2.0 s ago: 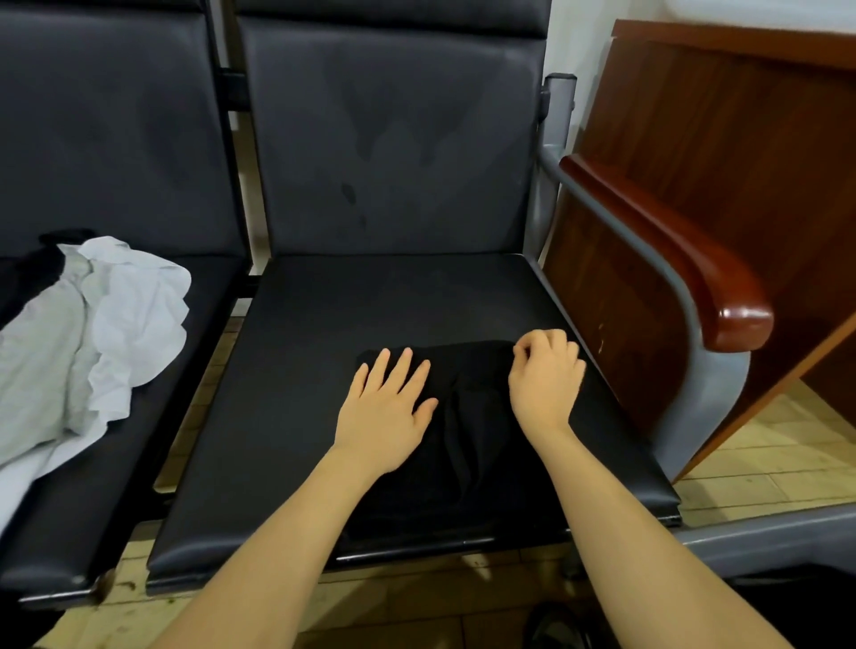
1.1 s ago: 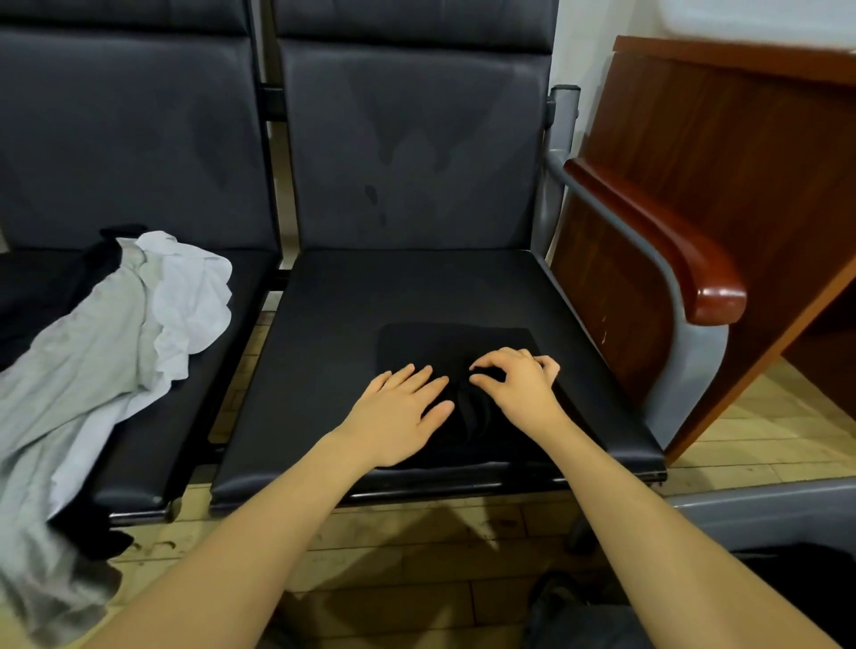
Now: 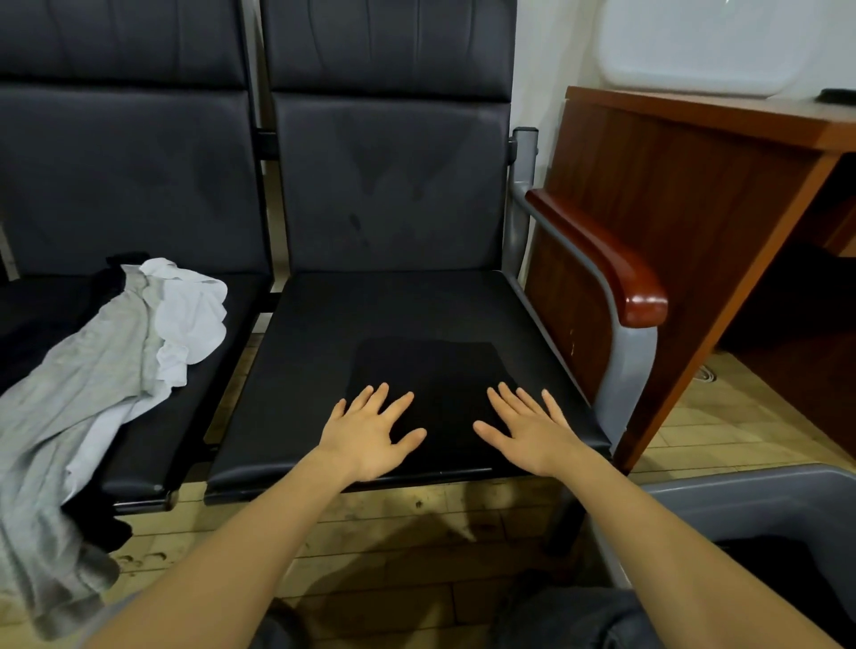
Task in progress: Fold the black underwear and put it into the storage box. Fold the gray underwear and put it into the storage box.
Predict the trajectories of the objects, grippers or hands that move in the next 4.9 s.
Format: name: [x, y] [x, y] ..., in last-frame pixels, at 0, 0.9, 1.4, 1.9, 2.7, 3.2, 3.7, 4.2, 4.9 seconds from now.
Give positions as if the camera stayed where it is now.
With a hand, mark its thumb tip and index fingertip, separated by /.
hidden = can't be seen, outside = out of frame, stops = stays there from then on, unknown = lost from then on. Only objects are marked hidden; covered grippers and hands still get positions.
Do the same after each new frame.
black underwear: [435, 405] [445, 403] [633, 391] [784, 562] [673, 622] [675, 628] [675, 628] hidden hidden
gray underwear: [70, 399] [70, 399] [70, 399] [70, 399] [70, 399] [70, 399] [70, 399] [70, 399] [90, 415]
left hand: [420, 424]/[410, 387] [398, 355]/[404, 326] [582, 325]/[593, 282] [720, 494]/[724, 471] [652, 630]/[648, 575] [712, 561]/[712, 525] [600, 423]/[606, 375] [196, 383]/[201, 348] [17, 442]/[11, 422]
right hand: [477, 419]/[489, 388] [491, 364]/[479, 338] [679, 345]/[670, 303] [817, 515]/[792, 480] [693, 625]/[697, 595] [728, 586]/[732, 553] [640, 437]/[638, 407] [274, 330]/[277, 314] [71, 410]/[88, 399]

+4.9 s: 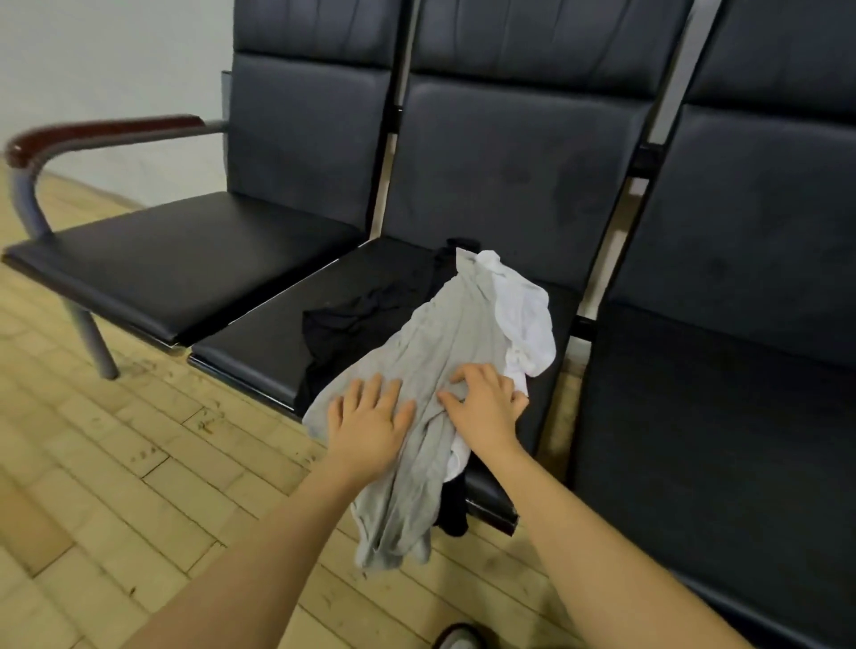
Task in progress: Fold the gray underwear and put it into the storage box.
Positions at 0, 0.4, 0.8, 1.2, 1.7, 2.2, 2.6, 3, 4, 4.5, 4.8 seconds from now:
gray underwear: [421, 381] [427, 386] [440, 377] [442, 393] [409, 330] [604, 330] [815, 501] [704, 567] [668, 557] stops
left hand: [406, 398]/[395, 373] [404, 378]/[410, 379] [444, 399]/[441, 393] [414, 393]/[419, 405] [393, 209]/[399, 225] outside/[822, 106] outside outside/[855, 482] [722, 499]/[718, 477] [760, 510]/[766, 511] [749, 488]/[758, 502]
right hand: [441, 385]/[450, 378] [486, 347]/[478, 355] [548, 353]/[547, 370] [507, 378]/[498, 376] [525, 225]/[512, 223] outside outside outside outside [855, 511]/[844, 471] [822, 523]/[818, 522]

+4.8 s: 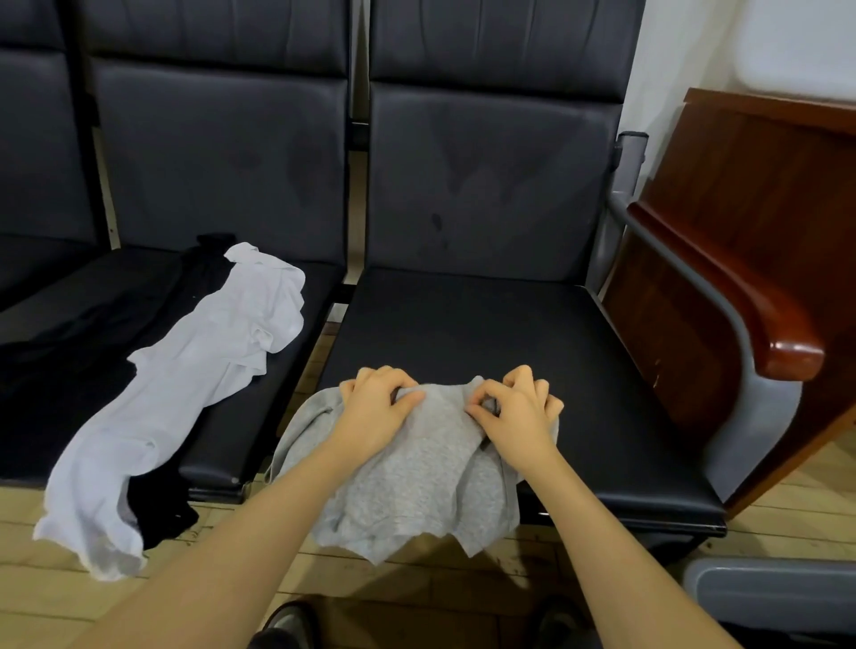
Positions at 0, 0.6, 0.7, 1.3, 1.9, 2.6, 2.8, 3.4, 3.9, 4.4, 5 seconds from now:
gray underwear: [417, 466] [419, 481] [412, 480] [416, 477] [426, 470] [416, 469] [414, 461] [433, 424] [565, 368] [605, 519] [513, 477]
left hand: [420, 390]/[421, 398] [413, 444]/[426, 444] [393, 432]/[412, 429] [442, 429]/[435, 440] [414, 436]/[423, 414] [401, 399]/[414, 399] [380, 371]/[395, 361] [347, 211]/[372, 205] outside outside [376, 288]/[362, 296]
right hand: [469, 398]/[472, 398] [453, 398]/[451, 394] [434, 410]/[446, 410] [489, 410]/[493, 415] [534, 391]/[539, 397] [524, 395]/[525, 398] [538, 405]/[511, 398] [655, 267]/[646, 254] outside outside [811, 325]/[766, 322]

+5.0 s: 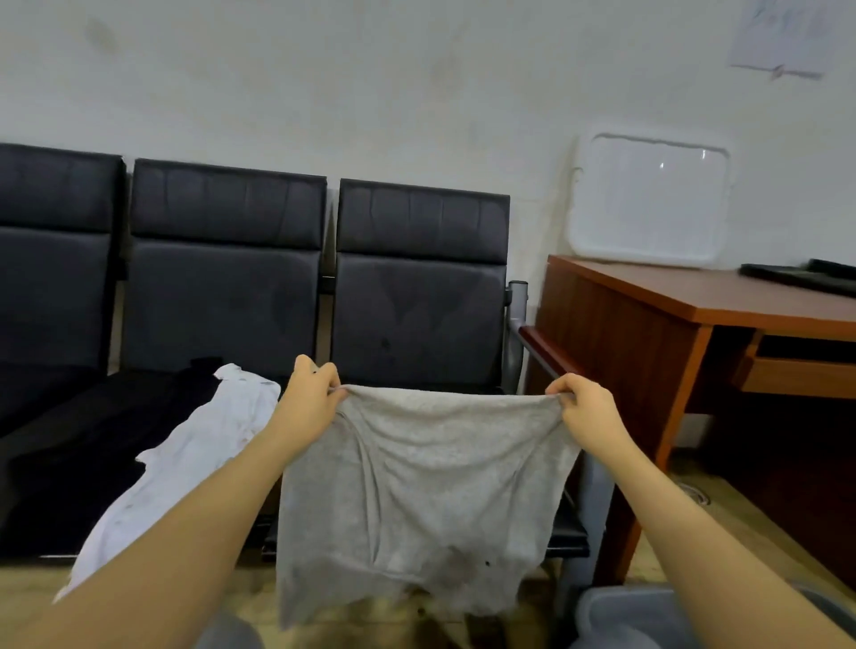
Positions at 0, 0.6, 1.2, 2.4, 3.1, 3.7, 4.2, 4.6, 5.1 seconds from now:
gray underwear: [425, 495] [419, 527] [417, 542] [416, 545] [419, 513] [418, 459] [415, 490] [415, 520] [413, 500]
left hand: [343, 387]/[335, 391] [342, 417]/[341, 411] [342, 463]/[344, 457] [372, 469]/[371, 464] [373, 413]/[372, 416] [379, 358]/[376, 360] [363, 411]/[356, 423] [368, 491]/[353, 493] [387, 482]/[362, 454]
right hand: [566, 394]/[546, 394] [526, 430]/[527, 426] [500, 451]/[499, 457] [483, 470]/[481, 476] [471, 420]/[468, 421] [483, 371]/[480, 368] [492, 433]/[490, 431] [481, 488]/[481, 476] [461, 474]/[461, 453]

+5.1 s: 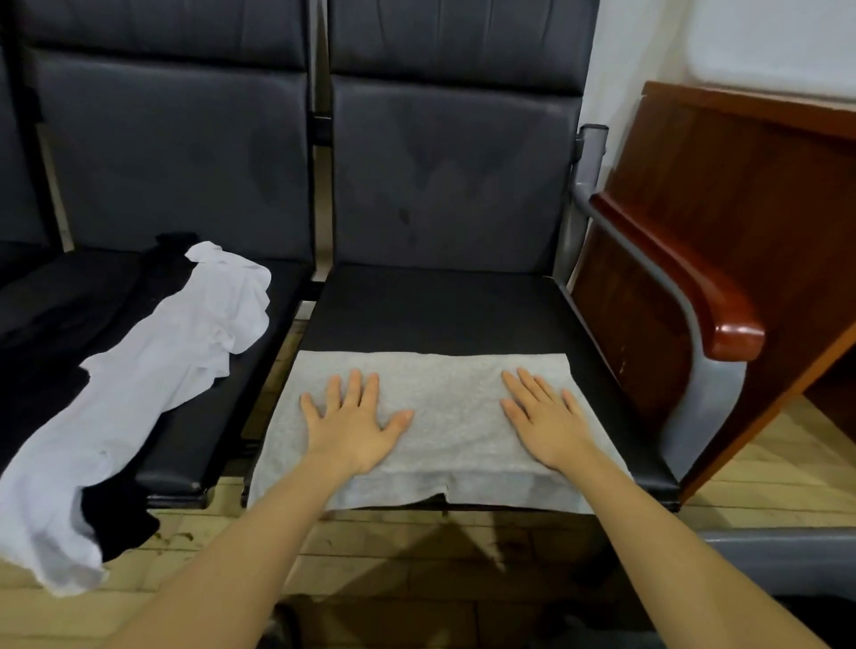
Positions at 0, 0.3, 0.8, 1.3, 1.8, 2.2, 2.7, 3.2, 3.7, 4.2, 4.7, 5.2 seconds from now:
gray underwear: [441, 428] [443, 409] [438, 410] [440, 413] [438, 415] [444, 426] [441, 442] [443, 436] [441, 407] [435, 408] [446, 419] [518, 427]
left hand: [407, 407]/[373, 367] [415, 394]/[396, 364] [379, 461]/[356, 411] [342, 446]/[343, 419] [333, 415]/[330, 418] [320, 413]/[326, 405] [323, 451]/[324, 452] [410, 460]/[383, 403] [385, 389]/[358, 359] [330, 364]/[331, 335] [432, 335]/[440, 302] [556, 354]/[566, 325]
right hand: [507, 399]/[506, 368] [507, 380]/[504, 367] [471, 454]/[498, 412] [505, 446]/[505, 421] [539, 415]/[528, 411] [539, 412]/[534, 414] [536, 445]/[536, 447] [505, 445]/[517, 406] [496, 394]/[506, 375] [440, 402]/[441, 368] [488, 400]/[483, 375] [563, 387]/[550, 378]

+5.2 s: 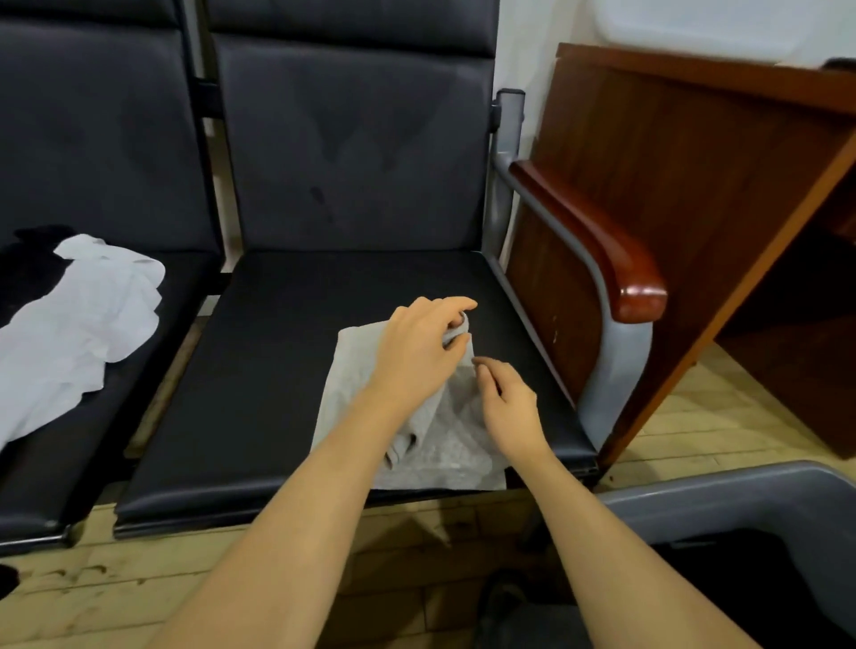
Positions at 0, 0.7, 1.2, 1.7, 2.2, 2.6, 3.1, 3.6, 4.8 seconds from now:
gray underwear: [435, 412] [411, 410] [411, 410] [405, 406] [403, 413] [408, 407] [400, 421] [410, 427] [777, 494]
left hand: [465, 331]/[474, 299] [388, 375]/[395, 348] [389, 372]/[394, 345] [379, 400]/[384, 367] [383, 429]/[384, 392] [404, 442]/[398, 389] [383, 450]/[383, 404] [348, 385]/[353, 350] [732, 423]/[736, 381]
right hand: [480, 365]/[469, 357] [435, 352]/[438, 336] [438, 360]/[450, 338] [398, 390]/[397, 367] [426, 385]/[428, 382] [430, 395]/[429, 372] [436, 432]/[436, 441] [456, 384]/[462, 343] outside/[853, 388]

